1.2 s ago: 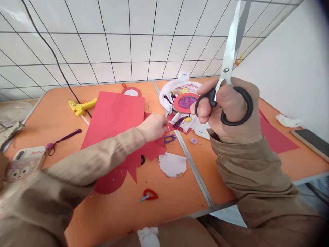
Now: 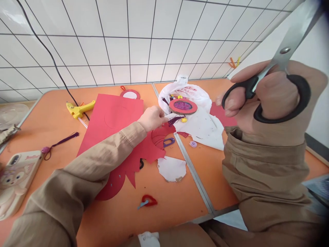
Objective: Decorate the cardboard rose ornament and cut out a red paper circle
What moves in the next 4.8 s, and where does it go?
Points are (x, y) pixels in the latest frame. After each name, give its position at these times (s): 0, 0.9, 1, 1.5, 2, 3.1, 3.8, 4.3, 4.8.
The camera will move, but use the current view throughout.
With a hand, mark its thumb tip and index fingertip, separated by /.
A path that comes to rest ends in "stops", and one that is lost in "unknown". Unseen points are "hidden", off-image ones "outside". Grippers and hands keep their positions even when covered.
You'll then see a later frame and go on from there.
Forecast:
black-handled scissors: (283, 55) (238, 76) (217, 86) (168, 122) (160, 131) (158, 129) (161, 127) (162, 126) (162, 124)
round white plastic cutout: (172, 169) (190, 156) (184, 145) (156, 144) (148, 148) (146, 161) (143, 155) (145, 149) (149, 144)
left hand: (171, 119)/(162, 123) (186, 153)/(180, 154) (183, 141)/(175, 142) (153, 132)/(151, 140) (146, 138)/(147, 142) (150, 148)/(144, 150) (150, 148)/(142, 150) (143, 137)/(138, 141) (146, 147)/(146, 139)
right hand: (249, 70)/(231, 84) (210, 99)/(205, 102) (196, 109)/(195, 109) (161, 145)/(159, 130) (156, 149)/(148, 136) (150, 151)/(149, 140) (151, 148)/(151, 140) (152, 145)/(150, 135) (151, 144)/(151, 134)

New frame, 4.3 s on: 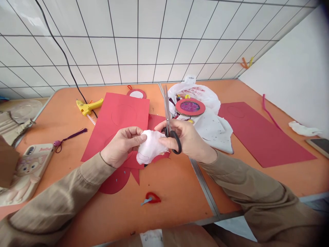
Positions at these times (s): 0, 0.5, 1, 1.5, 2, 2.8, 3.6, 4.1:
black-handled scissors: (169, 124) (169, 122) (163, 132) (164, 134) (164, 134) (165, 135) (168, 127) (166, 131)
round white plastic cutout: (152, 146) (155, 141) (154, 144) (154, 147) (154, 147) (151, 146) (156, 155) (155, 160)
left hand: (150, 134)/(145, 138) (153, 144)/(152, 136) (147, 141)/(152, 140) (147, 141)/(146, 146) (141, 134)/(141, 140) (149, 142)/(144, 126) (156, 150)/(151, 153) (162, 154)/(152, 156)
right hand: (158, 143)/(157, 133) (157, 142)/(158, 132) (160, 147)/(157, 142) (163, 145)/(164, 146) (163, 148)/(164, 149) (158, 150)/(158, 149) (160, 142)/(156, 132) (158, 147)/(155, 138)

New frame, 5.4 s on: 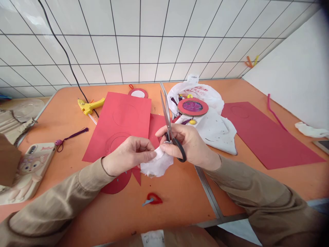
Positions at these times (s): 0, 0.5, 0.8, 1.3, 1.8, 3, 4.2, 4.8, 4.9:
red paper sheet with drawn circles: (122, 127) (122, 127) (122, 127) (122, 127) (122, 127) (122, 127) (119, 122) (130, 118) (131, 108)
black-handled scissors: (170, 129) (169, 127) (169, 127) (169, 127) (176, 117) (166, 129) (167, 121) (174, 115) (178, 113)
round white plastic cutout: (157, 163) (156, 161) (155, 157) (157, 154) (155, 150) (173, 146) stops
left hand: (160, 154)/(153, 159) (159, 153)/(151, 159) (157, 153)/(150, 156) (159, 155)/(153, 160) (160, 144)/(149, 150) (102, 122)/(97, 121) (104, 105)/(106, 102) (102, 98)/(111, 103) (82, 86)/(106, 96)
right hand: (161, 149)/(157, 139) (162, 146)/(157, 137) (163, 146)/(158, 136) (162, 147)/(156, 137) (161, 137)/(161, 128) (162, 143)/(161, 138) (156, 134)/(160, 128) (161, 126)/(165, 126) (164, 123)/(166, 119)

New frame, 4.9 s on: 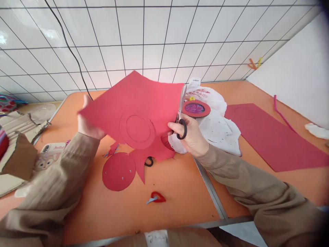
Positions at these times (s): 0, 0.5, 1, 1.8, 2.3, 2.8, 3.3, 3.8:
red paper sheet with drawn circles: (136, 110) (155, 112) (149, 114) (141, 120) (140, 111) (142, 120) (141, 122) (139, 118)
black-handled scissors: (180, 114) (178, 118) (177, 117) (174, 124) (172, 129) (170, 136) (167, 136) (165, 138)
left hand: (93, 91)/(114, 100) (121, 103)/(130, 113) (106, 87)/(126, 101) (124, 120)/(123, 113) (121, 118)/(115, 104) (117, 122)/(123, 116) (132, 134)/(129, 132) (124, 128)/(126, 127)

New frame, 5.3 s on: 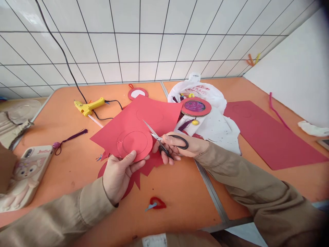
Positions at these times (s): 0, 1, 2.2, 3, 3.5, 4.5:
left hand: (141, 149)/(138, 148) (143, 153)/(142, 149) (143, 152)/(142, 151) (143, 152)/(141, 150) (143, 152)/(142, 152) (145, 152)/(142, 153)
right hand: (161, 135)/(156, 153) (158, 141)/(163, 154) (155, 143)/(163, 154) (154, 145)/(163, 155) stops

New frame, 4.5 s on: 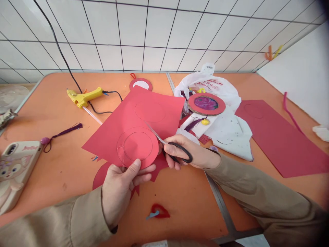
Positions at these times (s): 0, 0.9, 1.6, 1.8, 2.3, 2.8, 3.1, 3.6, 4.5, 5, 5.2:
left hand: (149, 156)/(145, 156) (149, 157)/(145, 158) (148, 157)/(144, 157) (148, 158)/(145, 157) (120, 141)/(127, 138) (123, 142)/(121, 132) (124, 142)/(122, 132) (124, 142)/(124, 134) (124, 142)/(122, 135) (128, 144)/(117, 131) (128, 145)/(117, 131)
right hand: (158, 150)/(170, 158) (158, 150)/(169, 157) (161, 150)/(169, 157) (162, 152)/(170, 157) (164, 150)/(167, 157) (164, 148)/(167, 155) (164, 147)/(167, 156) (163, 150)/(167, 156) (166, 151)/(167, 157) (169, 151)/(168, 157) (169, 152)/(168, 158)

